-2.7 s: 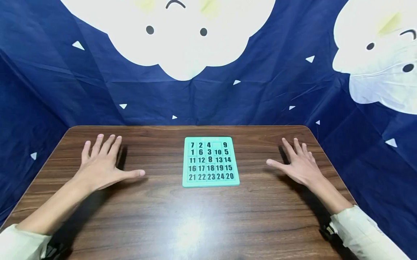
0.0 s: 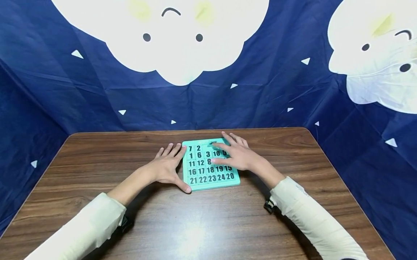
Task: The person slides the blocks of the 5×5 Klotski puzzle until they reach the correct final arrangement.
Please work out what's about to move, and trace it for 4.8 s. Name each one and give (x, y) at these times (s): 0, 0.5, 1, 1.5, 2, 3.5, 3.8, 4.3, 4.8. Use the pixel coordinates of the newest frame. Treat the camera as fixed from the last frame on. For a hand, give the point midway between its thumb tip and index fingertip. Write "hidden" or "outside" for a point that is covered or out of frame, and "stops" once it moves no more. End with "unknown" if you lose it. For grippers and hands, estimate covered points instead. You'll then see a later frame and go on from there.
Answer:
number 7 tile: (190, 149) (190, 149) (190, 149) (190, 149) (190, 149) (190, 149) (190, 149) (200, 151) (199, 155)
right hand: (207, 153) (207, 146) (204, 142) (205, 145) (212, 148) (191, 150) (197, 155) (196, 153) (200, 151)

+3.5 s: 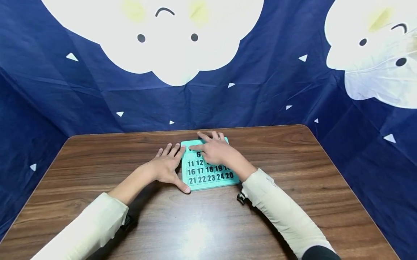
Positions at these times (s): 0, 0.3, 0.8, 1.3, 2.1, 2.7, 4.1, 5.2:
number 7 tile: (188, 149) (188, 149) (198, 152) (198, 155) (198, 155) (198, 155) (206, 154) hidden
right hand: (189, 150) (196, 155) (195, 154) (199, 152) (215, 147) (216, 155) (202, 155) (193, 154)

